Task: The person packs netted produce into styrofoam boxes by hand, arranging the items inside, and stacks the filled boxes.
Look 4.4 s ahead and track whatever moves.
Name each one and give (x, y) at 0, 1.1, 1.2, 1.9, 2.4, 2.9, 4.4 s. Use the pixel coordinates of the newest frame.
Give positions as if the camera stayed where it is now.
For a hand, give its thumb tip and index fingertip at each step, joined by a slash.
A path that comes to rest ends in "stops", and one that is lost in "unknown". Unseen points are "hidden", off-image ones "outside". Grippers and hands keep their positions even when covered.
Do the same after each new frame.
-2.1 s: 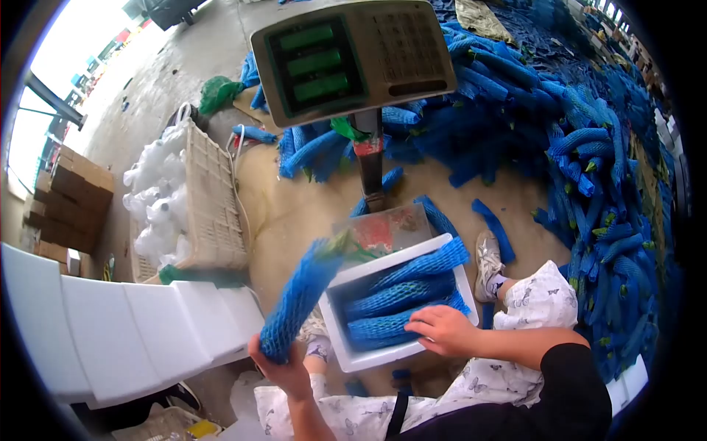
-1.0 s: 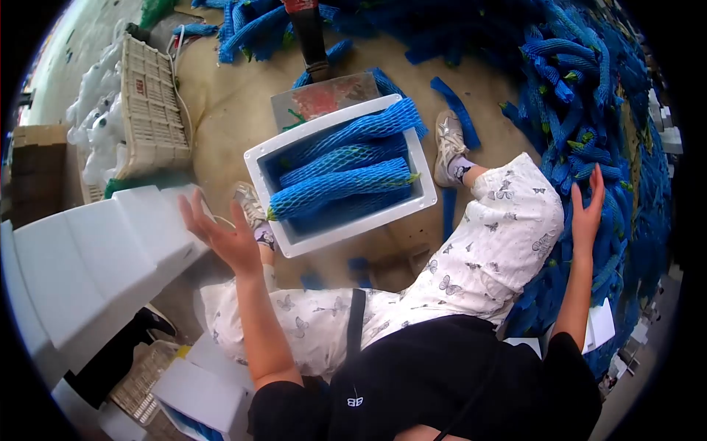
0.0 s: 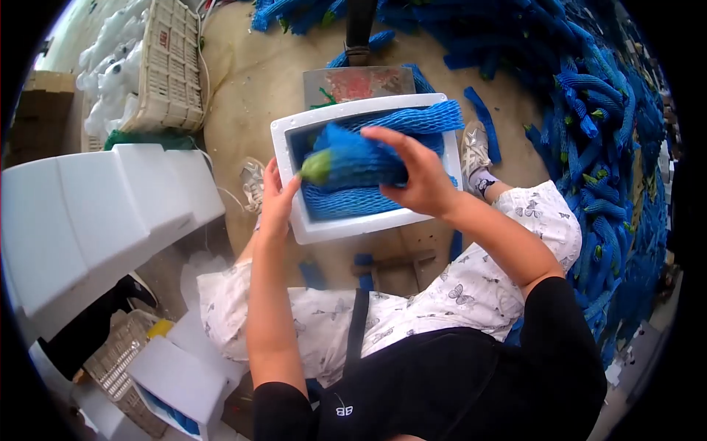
white styrofoam box: (367, 168) (366, 163) (366, 163) (366, 163) (367, 162) outside (166, 440)
gourd in blue foam net: (356, 162) (370, 179) (379, 179) (376, 179) (359, 185) (359, 185) hidden
gourd in blue foam net: (398, 120) (398, 120) (398, 124) (377, 127) (358, 133) (358, 133) hidden
left hand: (298, 175)/(281, 156) (330, 163)/(318, 139) (363, 157)/(353, 134) (352, 159)/(326, 131) (297, 193)/(280, 183) outside unknown
right hand: (379, 184)/(371, 130) (358, 183)/(345, 174) (424, 131)/(423, 114) (411, 138)/(425, 114) (443, 164)/(444, 161) outside unknown

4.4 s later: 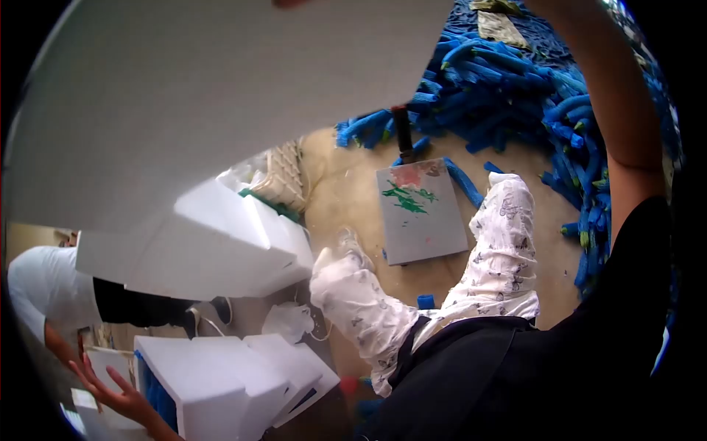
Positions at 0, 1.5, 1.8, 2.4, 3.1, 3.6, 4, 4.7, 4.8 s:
pair of gourds in blue foam nets: hidden (566, 112) (566, 112) (490, 122) (416, 202) (410, 201) (410, 209) (399, 200) (398, 195)

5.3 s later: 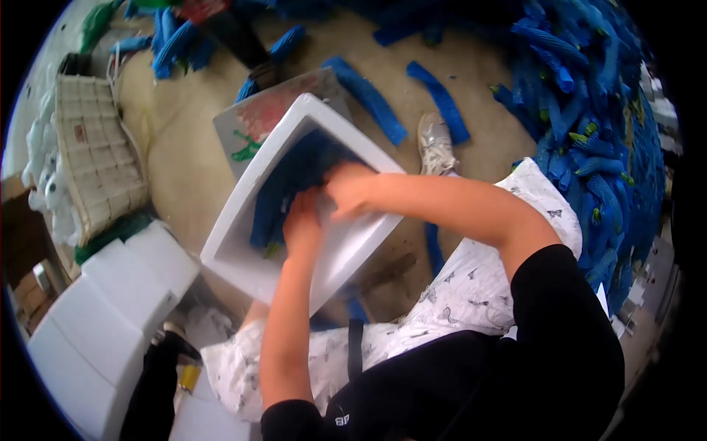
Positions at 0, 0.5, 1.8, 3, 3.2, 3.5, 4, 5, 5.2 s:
pair of gourds in blue foam nets: (293, 185) (288, 195) (284, 211) (298, 189) stops
gourd in blue foam net: hidden hidden (448, 84) (309, 217) (310, 215) (306, 220) (298, 223) (308, 216) (320, 207)
left hand: (320, 213)/(316, 193) (320, 219)/(315, 206) (318, 225)/(311, 215) (283, 254)/(274, 243) (281, 248)/(281, 245) (281, 257)/(285, 253) (279, 257)/(281, 254) (288, 246)/(290, 246) (307, 228)/(304, 230)
right hand: (340, 214)/(336, 194) (329, 231)/(336, 217) (473, 121)/(460, 100) (349, 193)/(344, 189) (351, 195)/(349, 194) (338, 214)/(339, 210) (310, 228)/(306, 220) (339, 206)/(340, 204) (352, 192)/(353, 190)

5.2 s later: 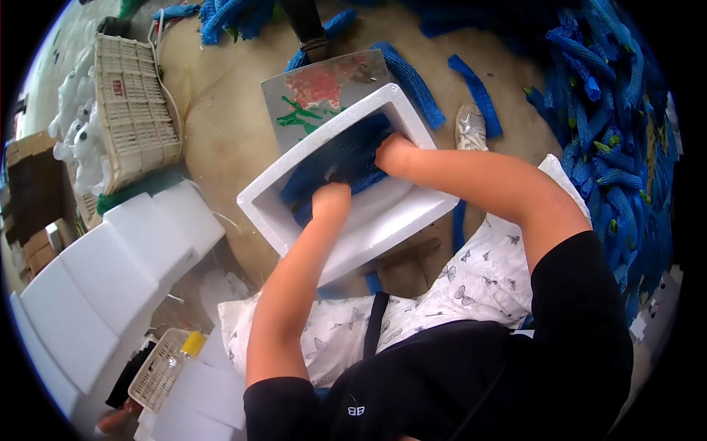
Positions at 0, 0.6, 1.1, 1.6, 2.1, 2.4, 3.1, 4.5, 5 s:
gourd in blue foam net: (359, 176) (380, 188) hidden hidden hidden hidden hidden hidden hidden
pair of gourds in blue foam nets: hidden hidden hidden (638, 67) (582, 153) (502, 130) (387, 177) (385, 157) (381, 152)
left hand: (344, 196)/(340, 198) (369, 198)/(369, 163) (377, 185)/(384, 160) (367, 195)/(367, 173) (387, 183)/(396, 163) (391, 195)/(394, 174) (350, 202)/(345, 172) (339, 180)/(323, 154) (341, 180)/(331, 151)
right hand: (391, 165)/(391, 164) (421, 219)/(422, 213) (538, 62)/(542, 53) (623, 73)/(642, 81) (564, 173)/(567, 165) (539, 159)/(516, 128) (412, 187)/(391, 164) (432, 147)/(418, 128) (423, 137)/(415, 128)

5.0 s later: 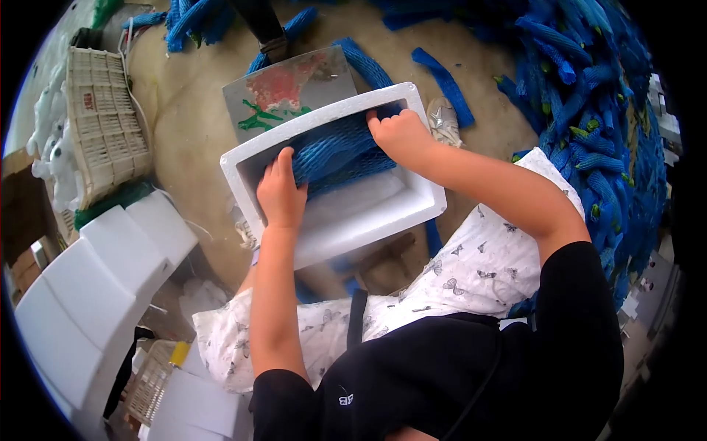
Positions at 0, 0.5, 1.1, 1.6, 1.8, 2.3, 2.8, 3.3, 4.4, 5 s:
pair of gourds in blue foam nets: (337, 149) (332, 138) (336, 141) (333, 132) (336, 135) (345, 135) (341, 135) (344, 135) (324, 133) (324, 133)
pair of gourds in blue foam nets: hidden hidden hidden hidden hidden hidden hidden hidden (584, 88) (589, 64)
left hand: (302, 181)/(290, 152) (290, 155)/(292, 124) (277, 147)/(280, 131) (277, 139)/(280, 128) (290, 148)/(295, 137) (352, 136)/(374, 116) (348, 145)/(368, 123) (346, 165)/(366, 127) (347, 143)/(345, 122) (350, 141)/(350, 120)
right hand: (384, 131)/(376, 122) (346, 155)/(334, 149) (384, 164)/(371, 156) (369, 166)/(359, 137) (370, 169)/(362, 139) (370, 159)/(365, 143) (372, 160)/(364, 143) (379, 148)/(399, 118) (564, 104)/(584, 109) (580, 54)/(588, 69)

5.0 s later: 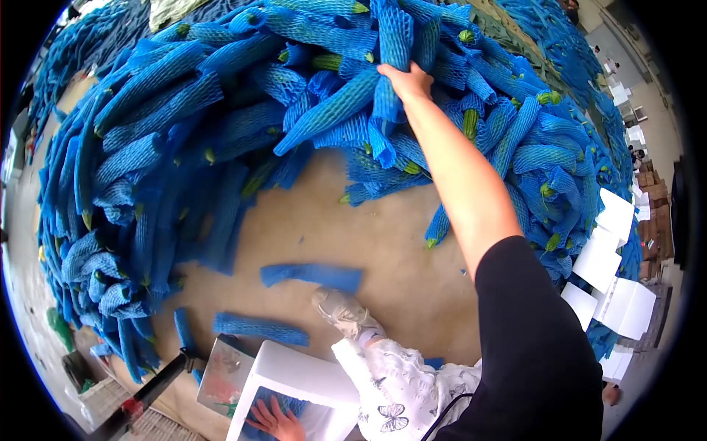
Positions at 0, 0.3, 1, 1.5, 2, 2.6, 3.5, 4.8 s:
pair of gourds in blue foam nets: (400, 55) (380, 262) (280, 429) (297, 436) (305, 423) (312, 424) stops
pair of gourds in blue foam nets: hidden hidden hidden hidden hidden (501, 134) (464, 233) (273, 436)
left hand: (285, 406)/(272, 397) (287, 409)/(273, 395) (315, 440)/(297, 433) outside outside/(282, 436) (330, 417)/(306, 400) (331, 419)/(311, 403) outside
right hand: (378, 68)/(404, 64) (402, 309)/(403, 278) (305, 439)/outside (306, 414)/(282, 427) (312, 401)/(309, 398) (463, 145)/(504, 123) (472, 288)/(476, 234) (276, 425)/(249, 428)

